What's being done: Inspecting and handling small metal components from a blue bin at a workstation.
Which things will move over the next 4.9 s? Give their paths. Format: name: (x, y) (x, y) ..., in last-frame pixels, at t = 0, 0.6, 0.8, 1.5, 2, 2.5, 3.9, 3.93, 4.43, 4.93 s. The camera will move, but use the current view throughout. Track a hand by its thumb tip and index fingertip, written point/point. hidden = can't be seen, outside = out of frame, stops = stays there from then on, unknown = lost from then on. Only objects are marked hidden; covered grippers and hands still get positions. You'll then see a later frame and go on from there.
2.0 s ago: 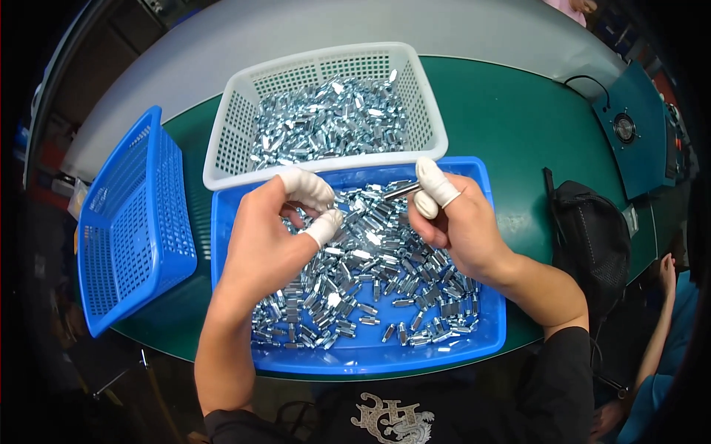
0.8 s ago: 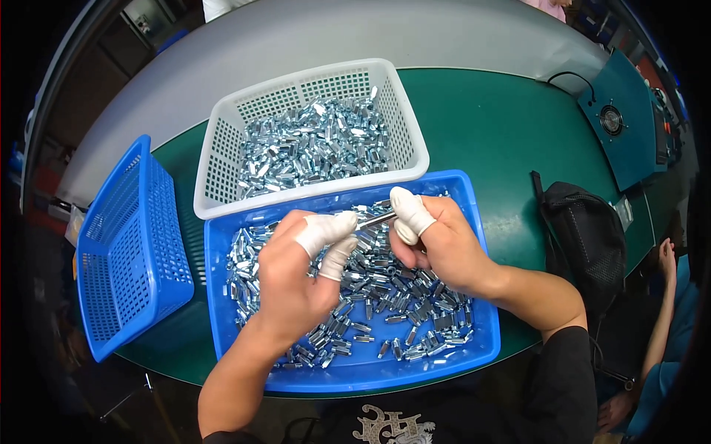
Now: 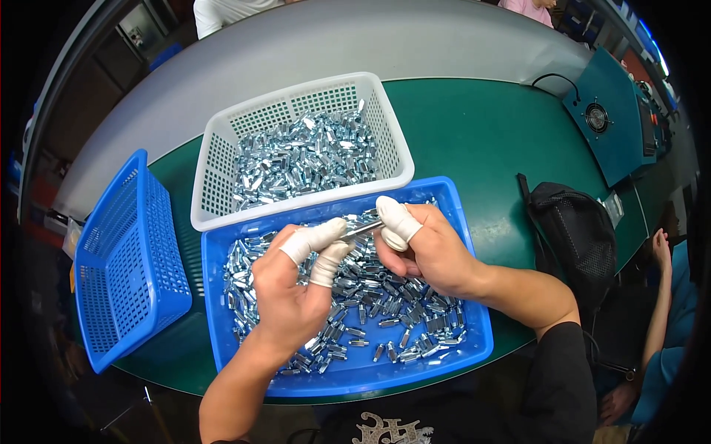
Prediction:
steel gauge rod: (367, 228) (381, 217) (374, 231) (369, 233) (379, 202) (376, 208) (363, 238) (364, 236) (354, 235) (371, 214)
silver hex fitting: hidden hidden hidden hidden hidden hidden (351, 245) (353, 242) (342, 238) (367, 248)
left hand: (344, 249)/(341, 226) (315, 231)/(337, 224) (330, 228)/(352, 254) (367, 243)/(355, 212) (293, 199)/(284, 186) (318, 263)/(314, 250) (356, 252)/(351, 244) (357, 252)/(351, 243) (336, 239)/(346, 245) (371, 250)/(364, 232)
right hand: (383, 202)/(396, 260) (407, 195)/(396, 239) (398, 213)/(392, 244) (382, 205)/(387, 261) (407, 176)/(400, 227) (401, 182)/(393, 231) (365, 217)/(379, 268) (366, 216)/(380, 266) (367, 217)/(378, 261) (371, 216)/(373, 260)

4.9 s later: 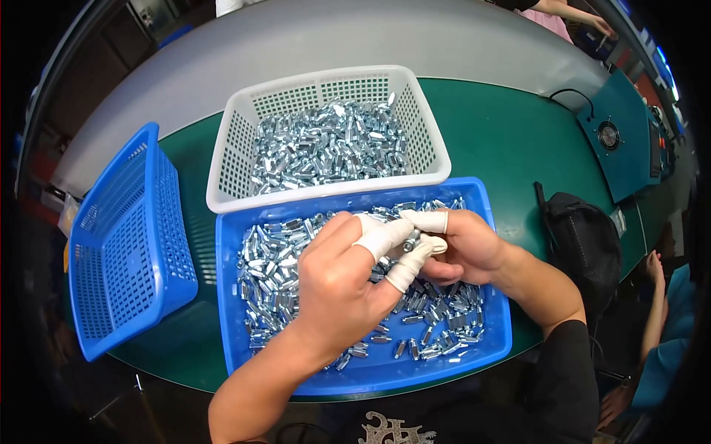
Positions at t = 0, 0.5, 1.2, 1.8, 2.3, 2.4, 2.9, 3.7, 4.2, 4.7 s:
steel gauge rod: (412, 208) (427, 189) (416, 203) (404, 225) (397, 230) (396, 231) (407, 218) (394, 202) (391, 199) (403, 208)
silver hex fitting: hidden hidden (376, 212) (383, 233) (389, 227) (386, 237) (389, 224) hidden hidden hidden
left hand: (412, 245)/(409, 226) (312, 173)/(302, 153) (375, 226)/(373, 213) (375, 224)/(378, 219) (383, 237)/(382, 224) (395, 247)/(389, 232) (383, 224)/(389, 233) (311, 194)/(296, 155) (367, 283)/(361, 256) (378, 257)/(374, 246)
right hand: (409, 211)/(410, 256) (447, 166)/(446, 217) (439, 183)/(430, 228) (420, 201)/(421, 245) (410, 208)/(406, 247) (403, 214)/(406, 255) (424, 196)/(419, 243) (416, 176)/(411, 227) (413, 194)/(410, 223) (430, 180)/(427, 229)

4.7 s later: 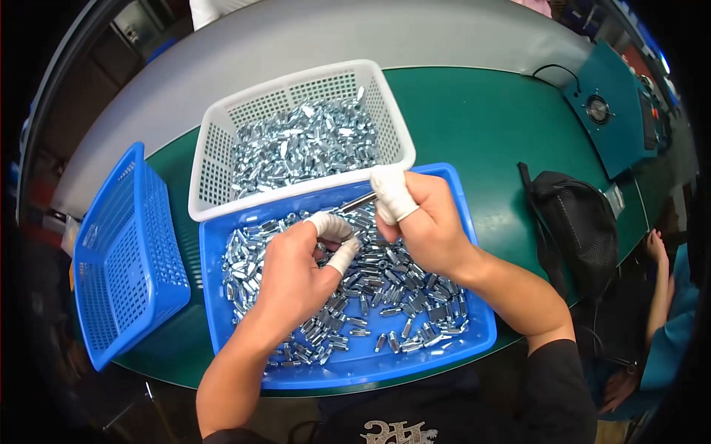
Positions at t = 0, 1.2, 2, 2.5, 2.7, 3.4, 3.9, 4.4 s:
steel gauge rod: (359, 202) (365, 212) hidden hidden hidden (384, 189) (375, 208) (373, 224)
silver hex fitting: (355, 233) (347, 221) (339, 259) (359, 266) (372, 271) hidden hidden hidden
left hand: (348, 252)/(344, 241) (341, 229)/(341, 214) (341, 272)/(337, 251) (376, 273)/(370, 236) (383, 278)/(380, 241) (335, 245)/(326, 230) (342, 243)/(340, 224) (343, 250)/(347, 229)
right hand: (382, 171)/(387, 221) (381, 186)/(386, 237) (337, 223)/(364, 275) (361, 242)/(377, 284) (368, 248)/(382, 286) (404, 159)/(405, 211) (396, 178)/(400, 228) (388, 196)/(393, 240)

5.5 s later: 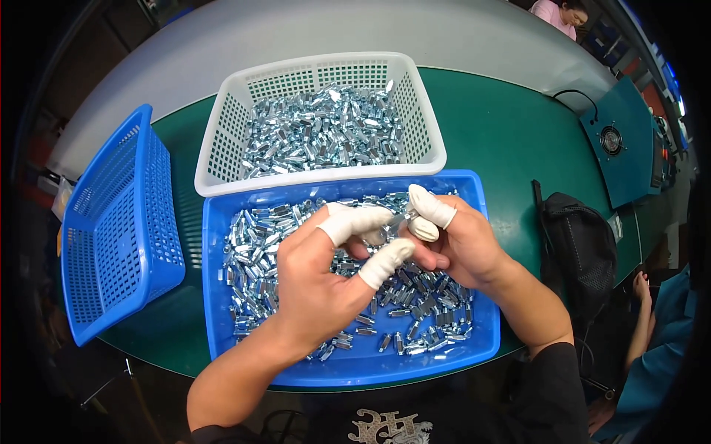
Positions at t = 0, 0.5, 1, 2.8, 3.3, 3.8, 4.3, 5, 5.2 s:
steel gauge rod: (409, 215) (416, 207) (423, 198) (407, 203) (407, 204) (421, 195) (425, 189) (430, 181) (422, 186)
silver hex fitting: (396, 225) (419, 209) hidden hidden hidden hidden hidden hidden hidden
silver hex fitting: hidden hidden hidden (379, 206) (374, 211) (401, 204) (434, 216) hidden hidden
left hand: (396, 247)/(385, 213) (406, 212)/(411, 194) (363, 248)/(366, 226) (383, 215)/(378, 196) (391, 220)/(389, 202) (413, 227)/(400, 187) (430, 225)/(430, 209) (354, 228)/(334, 220) (349, 238)/(329, 230)
right hand: (420, 187)/(414, 242) (428, 180)/(423, 228) (455, 171)/(443, 221) (435, 182)/(424, 242) (436, 179)/(425, 237) (443, 171)/(421, 216) (426, 198)/(402, 233) (455, 155)/(453, 208) (449, 156)/(447, 215)

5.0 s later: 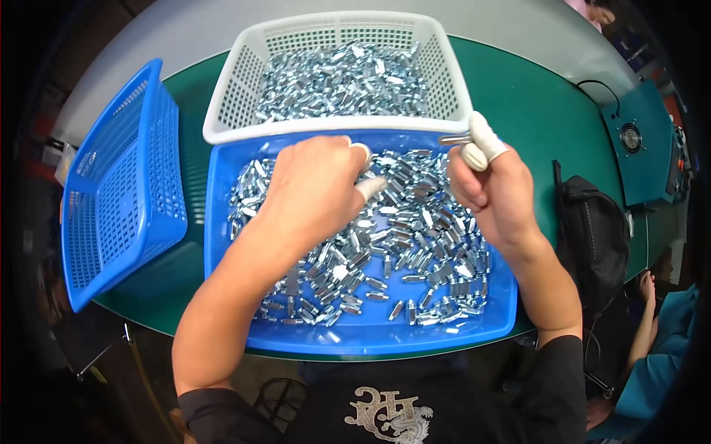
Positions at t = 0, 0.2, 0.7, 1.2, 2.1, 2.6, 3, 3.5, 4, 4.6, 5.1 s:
steel gauge rod: (455, 140) (448, 143) (441, 155) (443, 161) hidden hidden (451, 143) (447, 150) stops
silver hex fitting: hidden hidden (404, 158) (410, 168) (439, 178) (455, 184) hidden hidden hidden hidden hidden
left hand: (371, 185)/(349, 176) (363, 197)/(343, 187) (411, 176)/(411, 145) (418, 181)/(416, 157) (441, 176)/(450, 164) (452, 190)/(474, 171) (365, 111)/(361, 69) (389, 206)/(376, 195) (385, 210)/(380, 199) (398, 223)/(396, 208) (405, 176)/(408, 151)
right hand: (482, 117)/(478, 171) (477, 116)/(472, 177) (477, 130)/(455, 178) (482, 139)/(454, 178) (467, 136)/(442, 182) (448, 163)/(417, 195) (471, 127)/(464, 165) (470, 128)/(467, 179) (473, 126)/(467, 181) (475, 127)/(459, 178) (483, 129)/(457, 175)

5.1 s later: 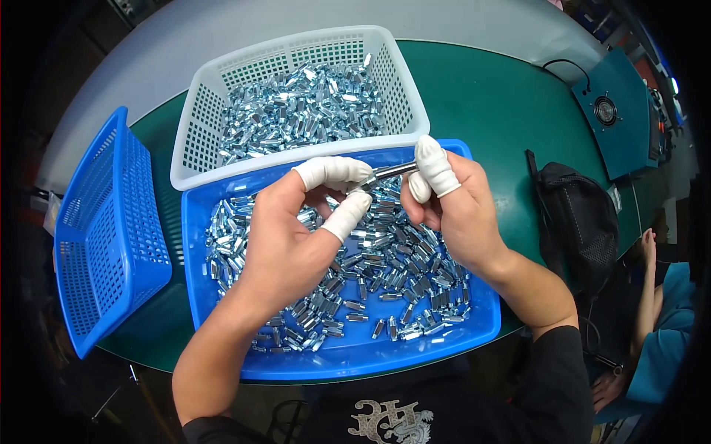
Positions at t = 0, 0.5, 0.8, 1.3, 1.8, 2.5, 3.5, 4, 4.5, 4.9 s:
steel gauge rod: (397, 170) (395, 182) (393, 183) (405, 182) (402, 183) (410, 146) (408, 178) (391, 180) (394, 190) (397, 188)
silver hex fitting: (362, 183) (364, 193) (369, 193) (384, 198) (389, 196) hidden hidden hidden hidden hidden
silver hex fitting: hidden hidden hidden hidden hidden hidden (376, 193) (360, 190) (366, 202) (391, 194)
left hand: (361, 200)/(360, 174) (363, 207)/(368, 182) (361, 206)/(366, 183) (374, 210)/(378, 190) (386, 210)/(383, 170) (319, 156)/(319, 129) (361, 212)/(366, 186) (360, 206)/(360, 180) (364, 214)/(361, 192) (380, 206)/(383, 187)
right hand: (433, 139)/(413, 191) (426, 153)/(413, 201) (415, 154)/(414, 211) (421, 144)/(418, 204) (403, 157)/(412, 212) (431, 126)/(434, 175) (436, 156)/(416, 191) (415, 159)/(417, 214) (411, 164)/(411, 216) (399, 166)/(400, 219)

